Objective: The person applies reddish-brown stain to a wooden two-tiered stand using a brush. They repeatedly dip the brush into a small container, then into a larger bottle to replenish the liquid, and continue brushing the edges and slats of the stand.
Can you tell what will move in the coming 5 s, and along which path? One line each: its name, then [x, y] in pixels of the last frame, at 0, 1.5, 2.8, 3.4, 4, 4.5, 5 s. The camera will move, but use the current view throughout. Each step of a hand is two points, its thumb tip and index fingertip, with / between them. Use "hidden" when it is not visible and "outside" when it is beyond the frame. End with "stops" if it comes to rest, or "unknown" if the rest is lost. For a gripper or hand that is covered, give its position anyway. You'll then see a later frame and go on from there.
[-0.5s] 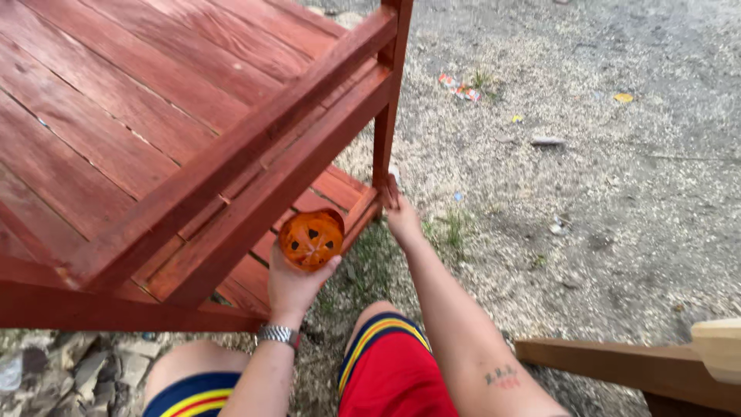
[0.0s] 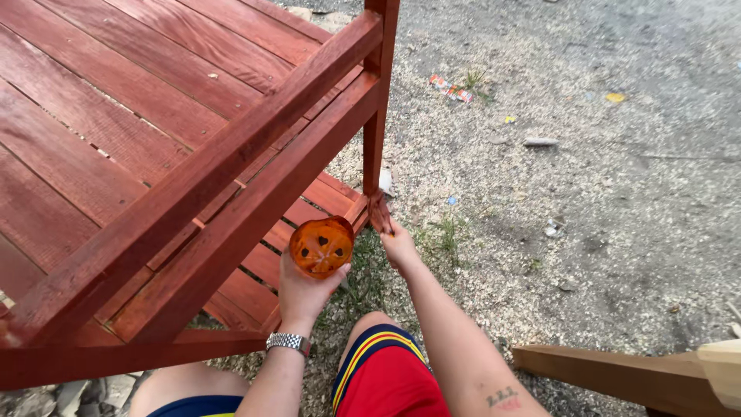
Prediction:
orange cut-bottle stain cup: [321, 247] [325, 261] [320, 270] [316, 265] [329, 262] [318, 265] [331, 264]
paintbrush with orange handle: [381, 217] [370, 238] [367, 239] [364, 245] [371, 232] [403, 247] [390, 221]
left hand: [347, 268]/[305, 241] [351, 280]/[316, 254] [346, 288]/[310, 268] [342, 282]/[305, 264] [352, 281]/[315, 257] [345, 284]/[304, 256] [354, 281]/[318, 258]
right hand: [380, 232]/[379, 214] [369, 246]/[367, 239] [365, 261]/[375, 237] [362, 271]/[366, 242] [368, 254]/[371, 227] [393, 263]/[412, 246] [389, 247]/[398, 221]

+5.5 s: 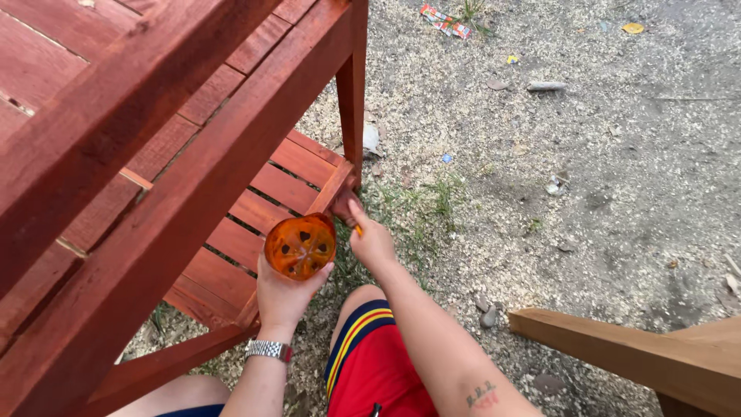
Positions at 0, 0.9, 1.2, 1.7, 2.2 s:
orange cut-bottle stain cup: [300, 247] [317, 263] [329, 269] [304, 272] [293, 269]
paintbrush with orange handle: [347, 210] [349, 198] [358, 201] [344, 207] [368, 207]
left hand: [329, 266]/[286, 241] [342, 285]/[294, 252] [353, 293]/[313, 260] [331, 290]/[290, 264] [324, 284]/[282, 264]
right hand: [358, 229]/[354, 198] [354, 225]/[354, 193] [359, 225]/[367, 197] [345, 226]/[352, 197] [373, 235]/[387, 211]

